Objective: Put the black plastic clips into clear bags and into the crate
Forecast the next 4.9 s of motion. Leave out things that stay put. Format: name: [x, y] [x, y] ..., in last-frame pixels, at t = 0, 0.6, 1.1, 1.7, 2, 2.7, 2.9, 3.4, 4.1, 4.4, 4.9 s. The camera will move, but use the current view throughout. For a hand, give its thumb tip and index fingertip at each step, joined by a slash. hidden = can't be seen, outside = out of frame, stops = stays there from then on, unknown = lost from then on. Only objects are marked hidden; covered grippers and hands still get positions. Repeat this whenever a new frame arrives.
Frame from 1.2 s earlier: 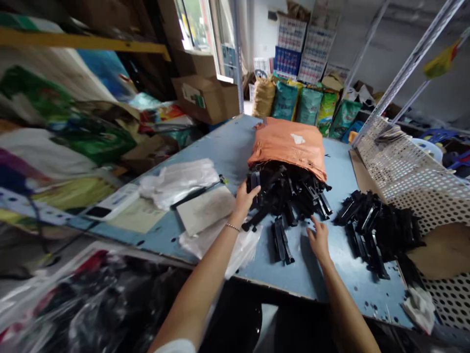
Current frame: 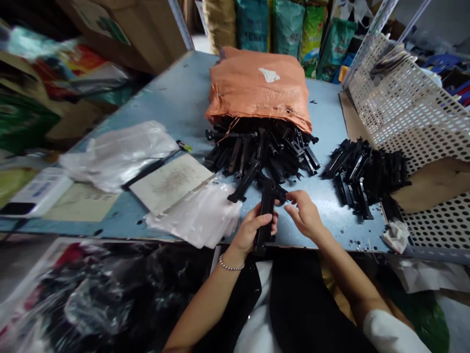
pair of black plastic clips: [264, 218] [261, 208] [250, 215] [280, 210] [281, 208] [285, 204] stops
pair of black plastic clips: hidden hidden hidden [267, 199] [266, 207] [266, 215] [266, 217] [275, 208] [263, 206] [278, 212] [278, 212]
pair of black plastic clips: hidden hidden hidden hidden hidden hidden hidden [266, 188] [249, 199] [255, 216] [265, 209]
left hand: [271, 214]/[276, 203] [265, 204]/[266, 203] [251, 213]/[252, 206] [267, 200]/[275, 191] [273, 212]/[268, 191] unknown
right hand: [285, 207]/[283, 199] [271, 227]/[273, 223] [266, 210]/[272, 209] [289, 204]/[285, 220] [275, 192]/[282, 204] [267, 196]/[272, 195] [281, 174]/[284, 174] [286, 209]/[282, 202] [257, 233]/[266, 236] [254, 181]/[249, 179] [265, 196]/[271, 206]

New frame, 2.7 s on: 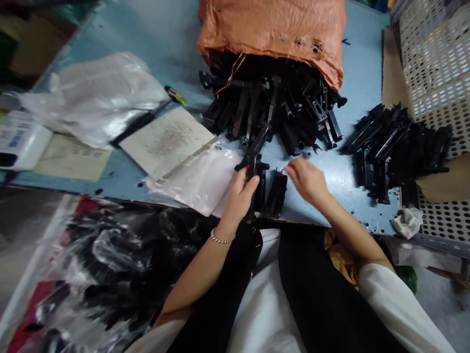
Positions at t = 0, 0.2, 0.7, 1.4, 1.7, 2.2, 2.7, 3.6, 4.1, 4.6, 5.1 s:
pair of black plastic clips: [276, 190] [275, 191] [289, 187] [276, 186] [304, 192] stops
pair of black plastic clips: hidden hidden [281, 164] [261, 177] [264, 192] [282, 192] [284, 191] stops
pair of black plastic clips: hidden hidden hidden hidden hidden [267, 176] [256, 179] [269, 192] stops
pair of black plastic clips: hidden hidden hidden hidden hidden hidden hidden [274, 158] [248, 155] [253, 180] [258, 186]
right hand: [280, 170]/[284, 170] [296, 144]/[299, 145] [304, 191]/[297, 180] [267, 211]/[276, 213] [264, 150]/[258, 147] [280, 173]/[283, 183] [267, 203]/[275, 202] [287, 167]/[279, 172] [230, 48]/[256, 60] [262, 212]/[272, 209] [306, 197]/[302, 181]

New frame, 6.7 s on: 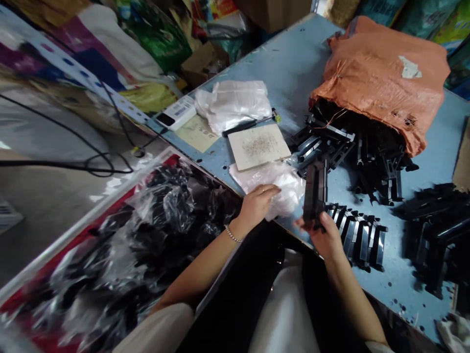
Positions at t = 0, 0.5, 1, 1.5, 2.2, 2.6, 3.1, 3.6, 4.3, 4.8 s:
pair of black plastic clips: [339, 226] [339, 226] [339, 226] [339, 226] [339, 226] [339, 226] [339, 226] [343, 239] [325, 226] [303, 215]
pair of black plastic clips: [328, 216] [328, 216] [328, 216] [333, 225] [307, 212] [280, 209] [251, 202] hidden hidden hidden
pair of black plastic clips: [315, 194] [296, 201] [176, 191] hidden hidden hidden hidden hidden hidden hidden
clear plastic bag: [278, 186] [292, 196] [171, 187] hidden hidden hidden hidden hidden hidden hidden
clear plastic bag: hidden hidden hidden hidden [279, 190] [282, 188] [253, 197] hidden hidden hidden
left hand: [271, 195]/[281, 194] [291, 234]/[309, 225] [182, 212]/[186, 210] [182, 222]/[180, 227] [273, 188]/[267, 186] [263, 189]/[274, 176] [253, 238]/[264, 224] unknown
right hand: [317, 213]/[302, 212] [311, 215]/[300, 223] [277, 239]/[267, 229] [346, 216]/[339, 209] [325, 214]/[320, 210] [285, 223]/[279, 225] [287, 238]/[277, 229] [348, 225]/[334, 217] [327, 237]/[328, 238] [298, 224]/[297, 231]

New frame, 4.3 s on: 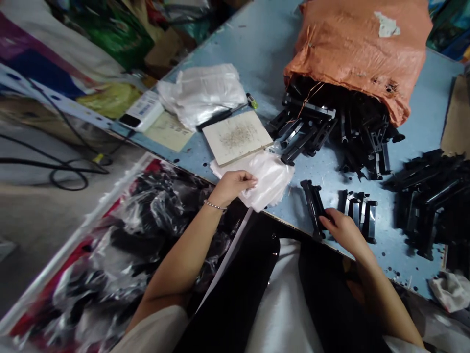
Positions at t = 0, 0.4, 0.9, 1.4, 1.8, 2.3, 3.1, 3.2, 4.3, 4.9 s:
pair of black plastic clips: [350, 210] [350, 210] [350, 210] [350, 210] [350, 210] [350, 210] [312, 207] [292, 201] [281, 196] [280, 195]
pair of black plastic clips: [316, 208] [289, 200] [280, 201] [270, 188] [176, 205] hidden hidden hidden hidden hidden
clear plastic bag: [264, 181] [262, 179] [264, 176] [269, 183] [174, 202] hidden hidden hidden hidden hidden
left hand: [260, 182]/[252, 183] [254, 180]/[246, 178] [255, 182]/[258, 180] [277, 230]/[289, 211] [190, 225]/[203, 208] [197, 216]/[198, 216] [258, 177]/[253, 182] [259, 179]/[252, 180] [263, 176]/[259, 167] [244, 170]/[254, 169]
right hand: [318, 218]/[319, 219] [285, 209]/[286, 216] [284, 210]/[278, 217] [276, 206]/[278, 208] [261, 225]/[256, 214] [358, 224]/[359, 225] [313, 223]/[313, 223] [291, 218]/[293, 220] [289, 210]/[274, 212] [287, 207]/[278, 208]

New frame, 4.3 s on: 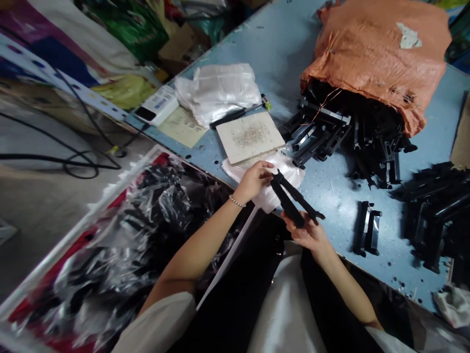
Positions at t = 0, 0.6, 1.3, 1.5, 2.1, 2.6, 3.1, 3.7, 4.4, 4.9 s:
pair of black plastic clips: [369, 230] [369, 230] [369, 230] [369, 230] [368, 230] [311, 212] [283, 192] [280, 194] hidden hidden
pair of black plastic clips: [294, 201] [291, 199] [246, 193] hidden hidden hidden hidden hidden hidden hidden
clear plastic bag: [278, 180] [273, 182] [244, 186] [166, 208] hidden hidden hidden hidden hidden hidden
clear plastic bag: hidden hidden hidden hidden [274, 183] [274, 183] [274, 181] [280, 188] [171, 214] hidden
left hand: [275, 179]/[271, 170] [257, 173]/[266, 172] [256, 225]/[262, 215] [168, 220]/[167, 219] [271, 198]/[270, 191] [266, 178]/[264, 178] [276, 212]/[297, 195] [281, 236]/[296, 218] [166, 225]/[169, 219] [263, 198]/[267, 188]
right hand: [301, 215]/[285, 216] [298, 212]/[288, 212] [272, 223]/[269, 209] [280, 220]/[277, 213] [369, 242]/[374, 239] [312, 222]/[306, 225] [287, 206]/[286, 211] [282, 220]/[281, 210] [295, 220]/[292, 215] [315, 226]/[310, 220]

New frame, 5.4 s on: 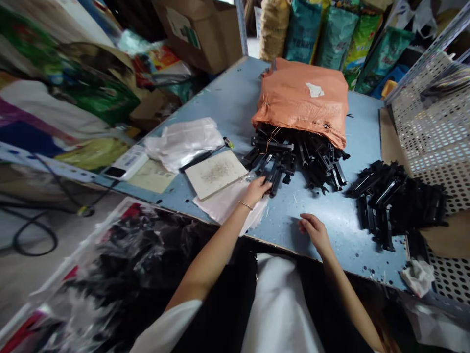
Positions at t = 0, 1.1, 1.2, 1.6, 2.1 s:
bunch of black plastic clips: [275, 176] [295, 193] [295, 207] [297, 204] [289, 204]
left hand: [275, 182]/[274, 180] [298, 209]/[288, 192] [296, 208]/[296, 196] [301, 209]/[295, 192] [295, 201]/[290, 192]
right hand: [302, 218]/[299, 215] [293, 195]/[297, 175] [300, 195]/[297, 179] [302, 199]/[305, 202] [300, 199]/[301, 195]

